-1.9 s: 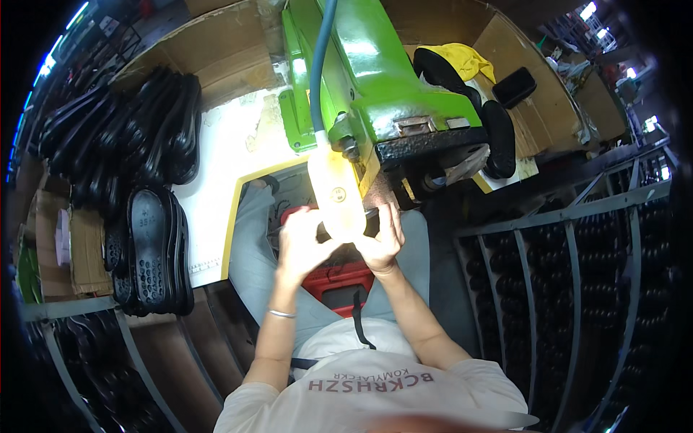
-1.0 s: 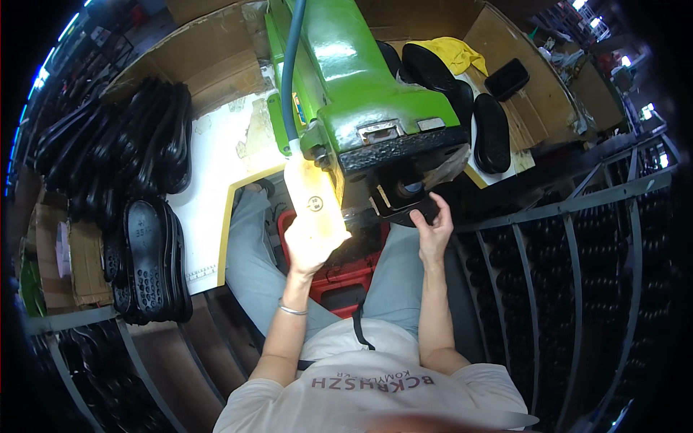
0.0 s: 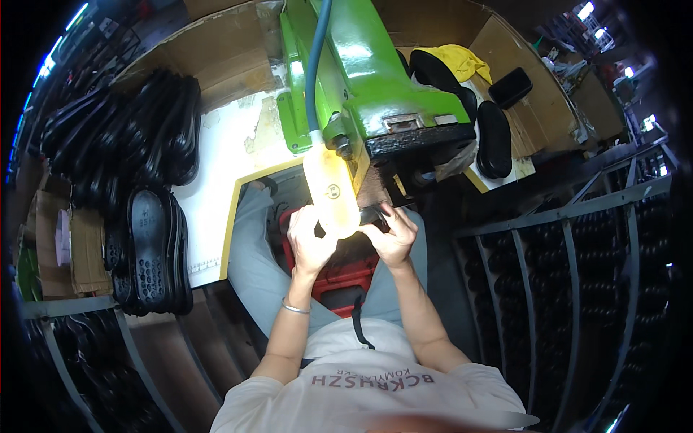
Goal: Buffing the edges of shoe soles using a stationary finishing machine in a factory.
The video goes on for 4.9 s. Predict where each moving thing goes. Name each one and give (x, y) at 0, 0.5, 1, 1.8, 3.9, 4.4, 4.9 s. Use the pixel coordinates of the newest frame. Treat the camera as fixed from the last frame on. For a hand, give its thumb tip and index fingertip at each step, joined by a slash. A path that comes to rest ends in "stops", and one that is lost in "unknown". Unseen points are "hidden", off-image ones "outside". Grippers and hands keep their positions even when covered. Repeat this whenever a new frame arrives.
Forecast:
black shoe sole: (363, 218) (378, 218) (335, 225) (387, 217) (470, 111) stops
left hand: (335, 223)/(328, 213) (364, 229)/(347, 210) (281, 252)/(269, 233) (346, 232)/(326, 216) (169, 281)/(152, 276) (164, 282)/(151, 277) (149, 289)/(141, 293)
right hand: (359, 221)/(375, 199) (412, 209)/(425, 203) (377, 220)/(404, 200) (430, 211)/(457, 195) (468, 131)/(479, 121) (469, 134)/(475, 117) (472, 136)/(474, 122)

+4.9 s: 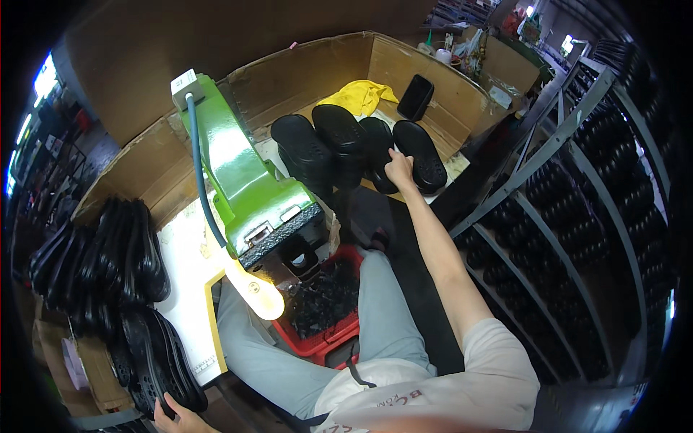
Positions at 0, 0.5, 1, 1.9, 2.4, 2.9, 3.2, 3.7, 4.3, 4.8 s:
black shoe sole: (146, 359) (251, 341) (315, 284) (303, 287) (286, 300) (303, 286) (307, 285) (333, 274) (279, 304) (306, 287)
left hand: (164, 396)/(158, 400) (229, 375)/(218, 376) (285, 310)/(272, 306) (295, 310)/(280, 299) (310, 296)/(292, 284) (292, 300)/(283, 294) (313, 297)/(299, 286) (319, 288)/(305, 286) (253, 329)/(238, 331) (310, 293)/(291, 284)
right hand: (396, 162)/(393, 147) (398, 164)/(398, 150) (357, 266)/(377, 220) (309, 292)/(322, 256) (321, 281)/(337, 249) (311, 286)/(323, 260) (317, 283)/(323, 259) (361, 259)/(371, 236) (336, 281)/(343, 251) (318, 290)/(322, 265)

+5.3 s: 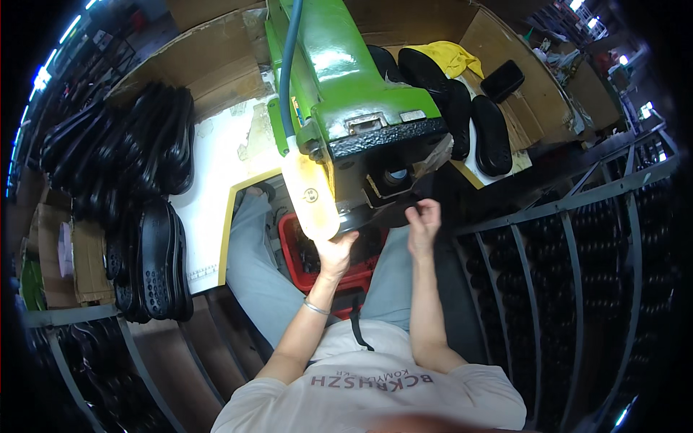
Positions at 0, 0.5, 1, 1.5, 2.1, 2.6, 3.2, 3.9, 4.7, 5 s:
black shoe sole: (374, 216) (340, 220) (367, 208) (408, 219) (495, 130) (489, 129) stops
black shoe sole: (157, 257) (157, 257) (157, 257) (157, 257) (157, 257) (213, 267) (362, 213) (338, 226) (361, 218) (367, 216)
left hand: (355, 231)/(333, 214) (296, 253)/(283, 230) (357, 233)/(339, 210) (353, 285)/(352, 273) (175, 303)/(156, 288) (209, 309)/(195, 303) (325, 243)/(308, 225) (318, 242)/(305, 230) (349, 230)/(335, 218) (318, 233)/(305, 220)
right hand: (407, 210)/(420, 203) (392, 215)/(411, 193) (432, 202)/(449, 192) (393, 241)/(396, 215) (502, 144)/(502, 133) (425, 210)/(427, 200) (404, 205)/(440, 166) (348, 226)/(375, 196) (391, 219)/(398, 205) (407, 211)/(430, 188)

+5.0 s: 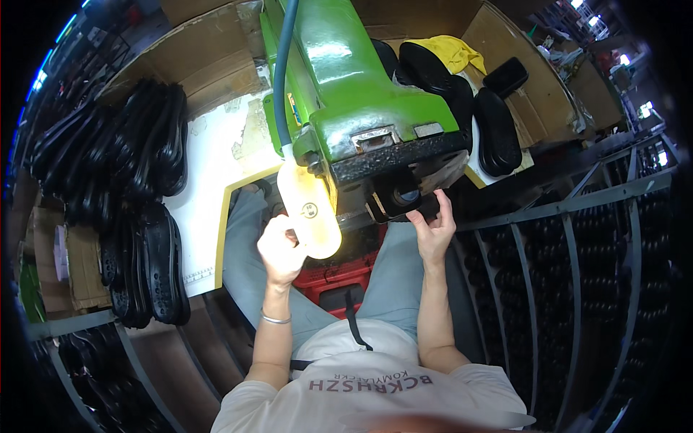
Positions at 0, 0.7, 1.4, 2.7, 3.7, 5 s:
black shoe sole: (366, 218) (350, 223) (381, 217) (388, 211) (373, 216) (366, 221)
left hand: (315, 237)/(301, 223) (312, 239)/(299, 228) (350, 232)/(328, 215) (345, 230)/(334, 211) (322, 244)/(304, 222) (356, 236)/(337, 216)
right hand: (408, 212)/(431, 188) (347, 231)/(364, 206) (413, 212)/(431, 205) (435, 198)/(473, 175) (414, 206)/(450, 173) (398, 211)/(392, 197)

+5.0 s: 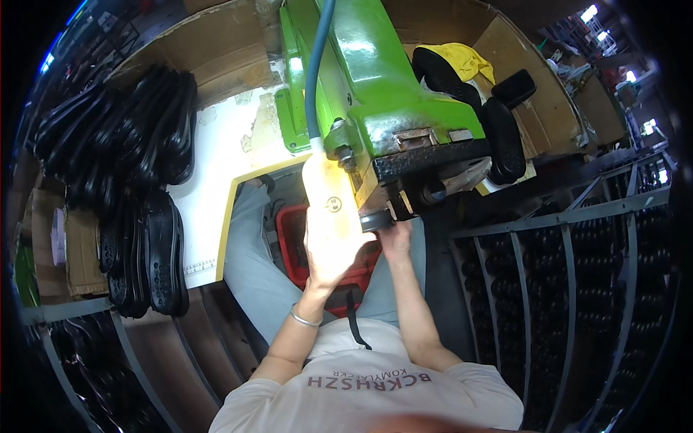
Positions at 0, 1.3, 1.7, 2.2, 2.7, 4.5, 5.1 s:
black shoe sole: (372, 220) (483, 119) (478, 111) (468, 96) stops
black shoe sole: (163, 251) (163, 251) (160, 255) (346, 239) (331, 225) (343, 227) (360, 220)
left hand: (361, 234)/(343, 213) (180, 292)/(152, 274) (188, 292)/(167, 281) (324, 272)/(311, 248) (300, 252)/(292, 233) (289, 241)/(273, 230) (344, 227)/(334, 212)
right hand: (402, 212)/(396, 198) (464, 148)/(479, 140) (468, 155)/(480, 141) (408, 218)/(435, 186) (385, 211)/(407, 182) (394, 220)/(425, 189) (356, 228)/(373, 201)

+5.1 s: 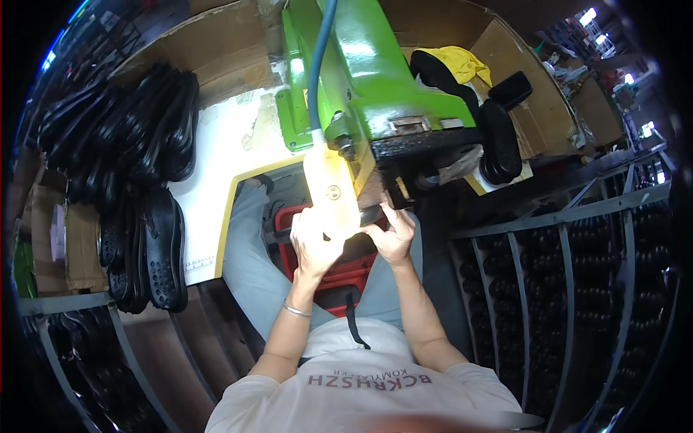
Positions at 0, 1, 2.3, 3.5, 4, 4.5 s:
black shoe sole: (361, 218) (365, 220) (345, 230) hidden hidden hidden
black shoe sole: (163, 249) (163, 249) (163, 249) (163, 249) (160, 251) (180, 263)
left hand: (345, 226)/(335, 211) (314, 248)/(295, 227) (305, 270)/(292, 240) (195, 294)/(171, 272) (187, 301)/(169, 294) (199, 319)/(184, 311)
right hand: (356, 226)/(374, 200) (395, 212)/(421, 204) (372, 221)/(402, 204) (538, 157)/(543, 146) (404, 220)/(406, 209) (334, 262)/(332, 247)

